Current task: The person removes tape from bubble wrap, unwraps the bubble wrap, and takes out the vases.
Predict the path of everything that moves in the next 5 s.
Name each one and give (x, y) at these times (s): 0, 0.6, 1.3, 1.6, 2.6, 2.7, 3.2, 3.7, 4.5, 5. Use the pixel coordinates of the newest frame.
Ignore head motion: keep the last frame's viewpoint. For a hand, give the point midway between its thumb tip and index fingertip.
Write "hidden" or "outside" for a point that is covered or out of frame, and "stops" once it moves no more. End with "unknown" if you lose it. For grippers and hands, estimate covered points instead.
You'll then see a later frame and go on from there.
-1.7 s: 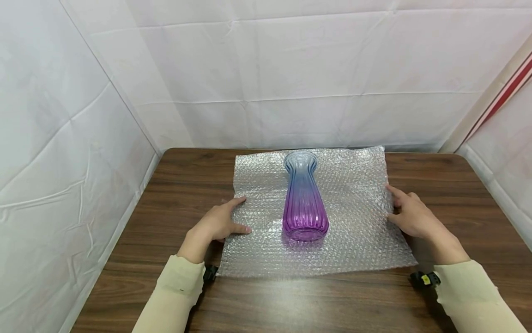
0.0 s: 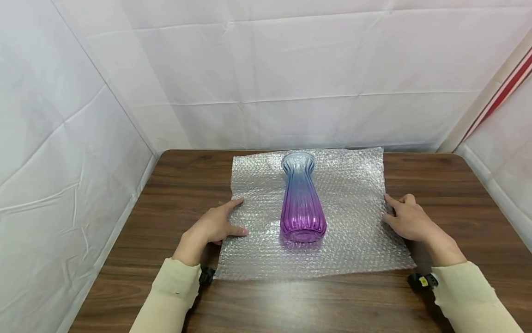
blue and purple glass vase: (301, 198) (301, 198) (301, 198) (301, 198) (301, 198) (301, 198) (301, 198) (301, 198) (301, 192) (291, 189)
left hand: (249, 212) (240, 207) (249, 191) (257, 189) (286, 185) (288, 185) (292, 184) (300, 188) (302, 184) (294, 183)
right hand: (383, 202) (387, 199) (367, 189) (354, 188) (320, 189) (318, 189) (312, 188) (308, 191) (308, 186) (299, 183)

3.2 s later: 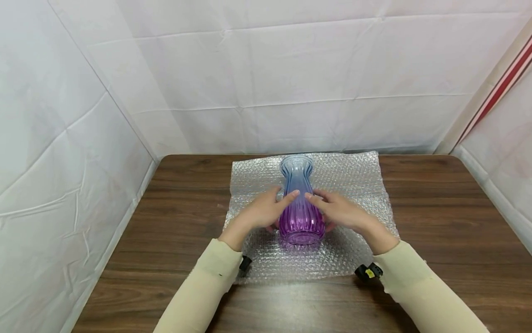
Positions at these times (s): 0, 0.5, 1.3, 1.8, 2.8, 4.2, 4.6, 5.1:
blue and purple glass vase: (299, 201) (299, 201) (299, 194) (289, 191) (265, 189) (231, 174) (219, 170) (209, 167)
left hand: (290, 187) (299, 190) (300, 187) (292, 185) (263, 186) (234, 180) (224, 177) (216, 172)
right hand: (310, 191) (306, 193) (307, 188) (297, 186) (276, 184) (243, 175) (235, 171) (228, 168)

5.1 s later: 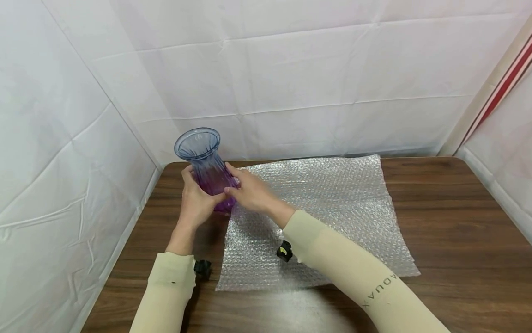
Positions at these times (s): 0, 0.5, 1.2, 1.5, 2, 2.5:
blue and purple glass vase: (210, 173) (201, 169) (194, 168) (192, 168) (189, 166) (186, 165)
left hand: (218, 178) (209, 175) (202, 175) (200, 174) (196, 173) (194, 172)
right hand: (229, 174) (221, 174) (217, 180) (216, 180) (213, 182) (211, 185)

